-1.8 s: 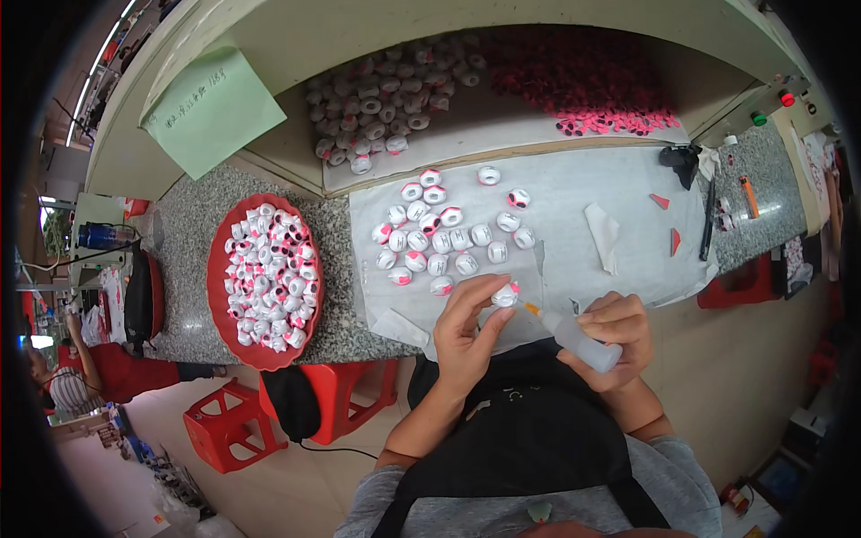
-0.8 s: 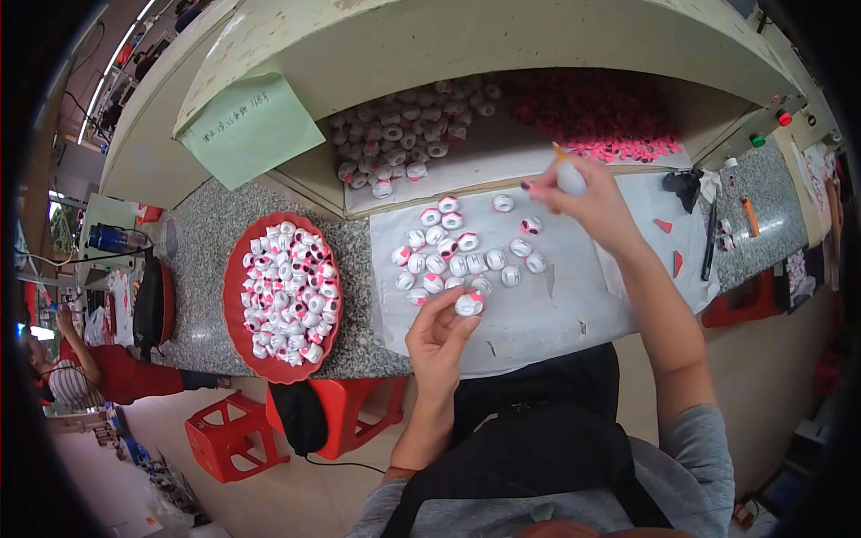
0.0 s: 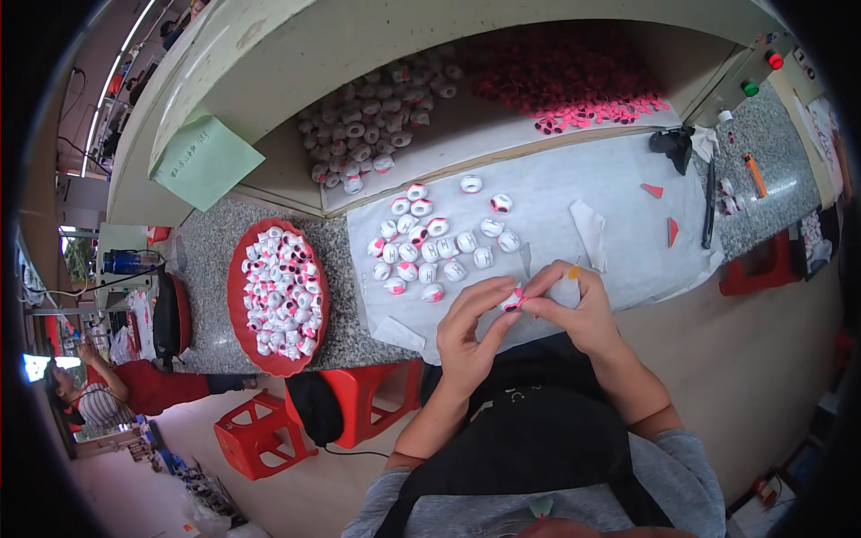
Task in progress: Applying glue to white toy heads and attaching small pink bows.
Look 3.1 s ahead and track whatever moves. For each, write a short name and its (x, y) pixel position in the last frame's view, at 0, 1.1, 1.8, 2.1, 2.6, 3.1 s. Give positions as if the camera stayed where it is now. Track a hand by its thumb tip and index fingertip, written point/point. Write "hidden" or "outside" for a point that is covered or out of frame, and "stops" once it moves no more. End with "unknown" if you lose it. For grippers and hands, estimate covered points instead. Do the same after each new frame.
clear glue bottle with orange nozzle: (565, 291) (547, 303) (546, 297) (547, 297) (585, 285) (600, 295)
white and pink toy head: (511, 299) (512, 313) (511, 304) (508, 308) (491, 252) (474, 202)
left hand: (513, 315)/(509, 290) (506, 327)/(505, 301) (504, 319)/(502, 294) (504, 325)/(498, 296) (449, 155)/(447, 143) (460, 141)/(457, 116)
right hand: (527, 309)/(534, 298) (515, 329)/(511, 301) (517, 317)/(509, 292) (521, 322)/(508, 294) (559, 301)/(551, 265) (597, 311)/(593, 272)

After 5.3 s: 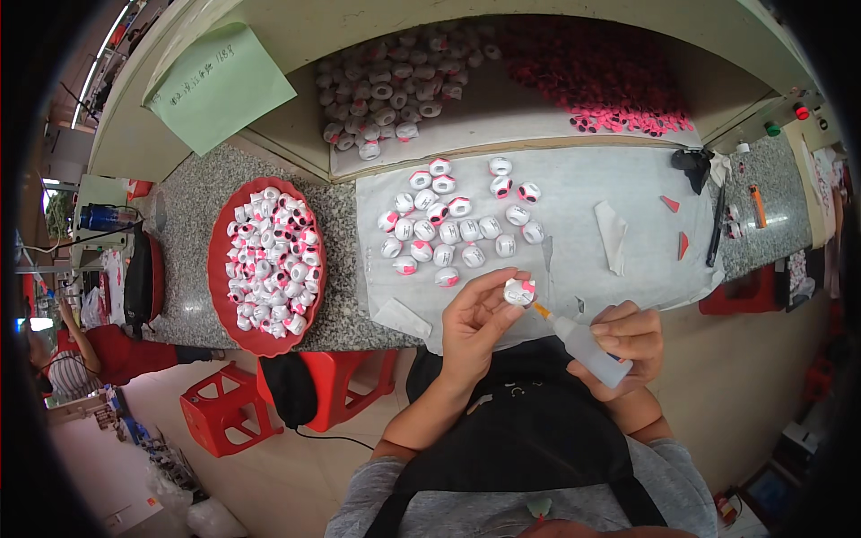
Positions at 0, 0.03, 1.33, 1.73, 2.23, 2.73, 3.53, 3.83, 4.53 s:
clear glue bottle with orange nozzle: (591, 350) (590, 350) (587, 162) (533, 80) (587, 269) (597, 295) (584, 299) stops
white and pink toy head: (519, 292) (519, 292) (443, 273) (445, 277) (500, 280) (517, 286) (524, 299) (532, 305) (535, 301)
small pink bow: hidden hidden hidden hidden (544, 276) (544, 306) (532, 306) (539, 311) (541, 307)
left hand: (518, 311)/(509, 270) (519, 311)/(509, 270) (453, 292)/(433, 256) (451, 295)/(430, 257) (503, 299)/(489, 264) (522, 305)/(512, 272) (521, 315)/(517, 287) (522, 320)/(524, 294) (527, 317)/(525, 289)
right hand: (562, 369)/(605, 344) (561, 369)/(604, 344) (581, 178)/(580, 149) (534, 85)/(524, 65) (547, 285)/(548, 265) (558, 309)/(567, 300) (548, 315)/(556, 274) (535, 324)/(537, 291) (541, 316)/(540, 290)

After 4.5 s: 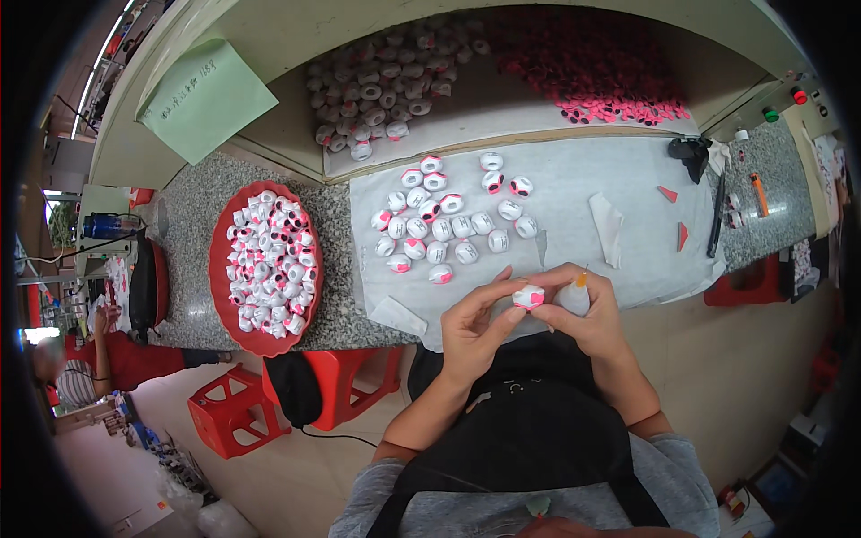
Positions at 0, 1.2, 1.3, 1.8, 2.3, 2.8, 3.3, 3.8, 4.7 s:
clear glue bottle with orange nozzle: (573, 297) (569, 286) (570, 282) (587, 282) (596, 281) (593, 274) (612, 291) (591, 337) (582, 343)
white and pink toy head: (529, 296) (524, 292) (525, 289) (463, 189) stops
white and pink toy head: hidden hidden hidden hidden hidden (454, 175) (495, 285) (503, 290) (504, 291)
left hand: (521, 312)/(518, 284) (521, 308)/(516, 279) (522, 307)/(518, 277) (465, 193)/(470, 169) (474, 52)/(482, 39) (460, 186)/(458, 162) (496, 300)/(487, 270) (505, 308)/(492, 271) (506, 312)/(496, 275)
right hand: (534, 311)/(533, 285) (532, 305)/(529, 282) (534, 304)/(530, 280) (555, 294)/(552, 276) (565, 294)/(561, 280) (588, 290)/(587, 261) (597, 309)/(612, 272) (567, 356)/(603, 324) (551, 360)/(590, 330)

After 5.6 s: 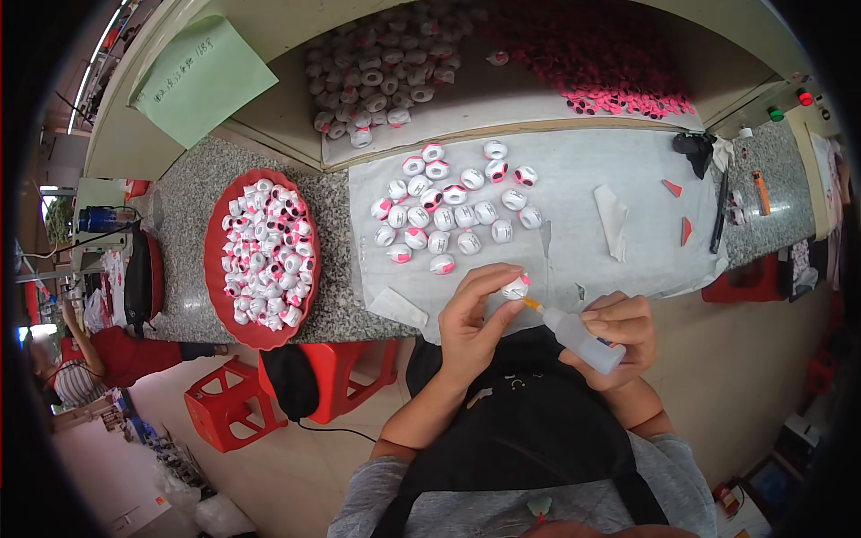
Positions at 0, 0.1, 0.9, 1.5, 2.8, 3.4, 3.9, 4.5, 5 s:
clear glue bottle with orange nozzle: (583, 340) (581, 339) (567, 75) (534, 65) (584, 267) (579, 279) (571, 295) stops
white and pink toy head: (515, 285) (514, 283) (449, 264) (457, 266) (502, 272) (522, 283) (518, 293) (531, 306) (531, 299)
small pink bow: hidden hidden hidden hidden (540, 264) (524, 296) (526, 300) (538, 312) (538, 303)
left hand: (520, 306)/(516, 273) (519, 304)/(515, 270) (457, 283)/(437, 248) (465, 286)/(445, 251) (505, 291)/(489, 253) (521, 301)/(517, 271) (518, 312)/(515, 280) (523, 319)/(523, 298) (524, 315)/(522, 286)
right hand: (551, 357)/(593, 325) (551, 358)/(592, 325) (557, 85)/(556, 62) (525, 81)/(526, 59) (547, 275)/(549, 265) (540, 299)/(546, 289) (532, 319)/(536, 273) (535, 323)/(527, 291) (539, 317)/(533, 290)

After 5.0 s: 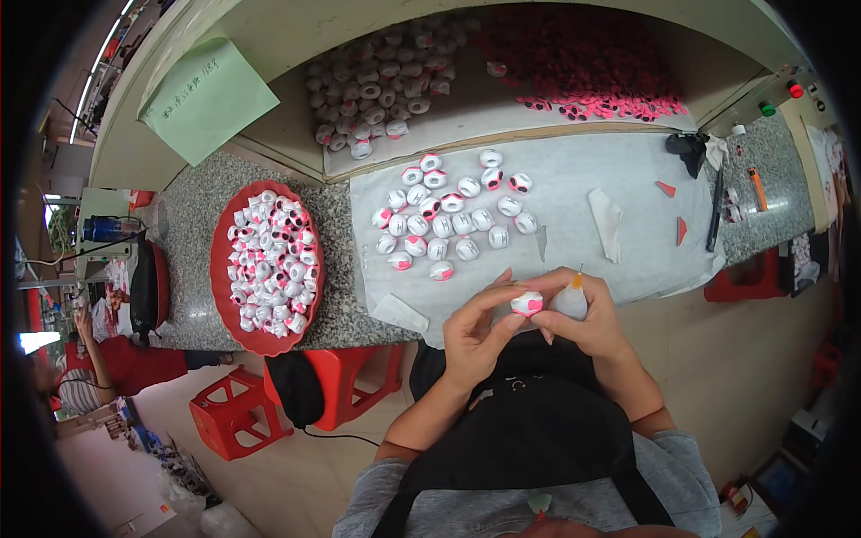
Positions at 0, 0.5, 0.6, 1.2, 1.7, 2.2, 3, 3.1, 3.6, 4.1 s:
clear glue bottle with orange nozzle: (569, 300) (565, 295) (564, 298) (562, 293) (558, 293) (614, 274) (621, 272) (623, 275) (615, 276) (625, 263)
white and pink toy head: (527, 303) (523, 299) (522, 302) (518, 294) (511, 293) (511, 263) (508, 217) stops
white and pink toy head: (496, 69) (496, 69) (496, 69) (496, 69) (496, 69) (496, 69) (496, 69) (495, 70) (489, 77) (492, 273)
small pink bow: (534, 307) (526, 307) (528, 307) (519, 302) (515, 299) hidden hidden hidden hidden hidden
left hand: (520, 318)/(518, 290) (518, 317)/(515, 289) (516, 317)/(514, 291) (515, 306)/(508, 282) (516, 309)/(510, 281) (541, 248)/(549, 226) (508, 165)/(520, 141) (498, 103)/(516, 86) (495, 78)/(496, 62) (494, 287)/(493, 267)
right hand: (535, 320)/(529, 294) (533, 312)/(522, 283) (532, 315)/(521, 287) (532, 305)/(519, 279) (531, 304)/(518, 278) (589, 280)/(582, 257) (599, 277)/(593, 254) (598, 281)/(593, 256) (616, 291)/(611, 260) (623, 281)/(635, 252)

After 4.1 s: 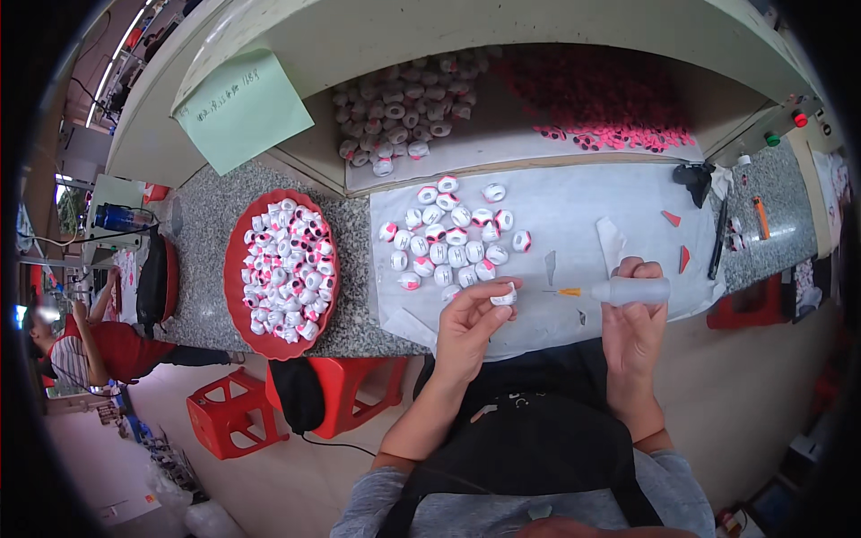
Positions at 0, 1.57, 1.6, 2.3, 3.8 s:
clear glue bottle with orange nozzle: (628, 291) (589, 362) (589, 362) (585, 363) (536, 108)
white and pink toy head: (503, 295) (517, 314) (517, 314) (522, 315) (462, 294)
left hand: (504, 308)/(504, 289) (521, 331)/(509, 298) (521, 331)/(509, 298) (526, 334)/(516, 301) (474, 309)/(453, 279)
right hand: (625, 307)/(638, 280) (555, 381)/(598, 353) (555, 382)/(598, 354) (555, 382)/(595, 353) (537, 113)/(536, 93)

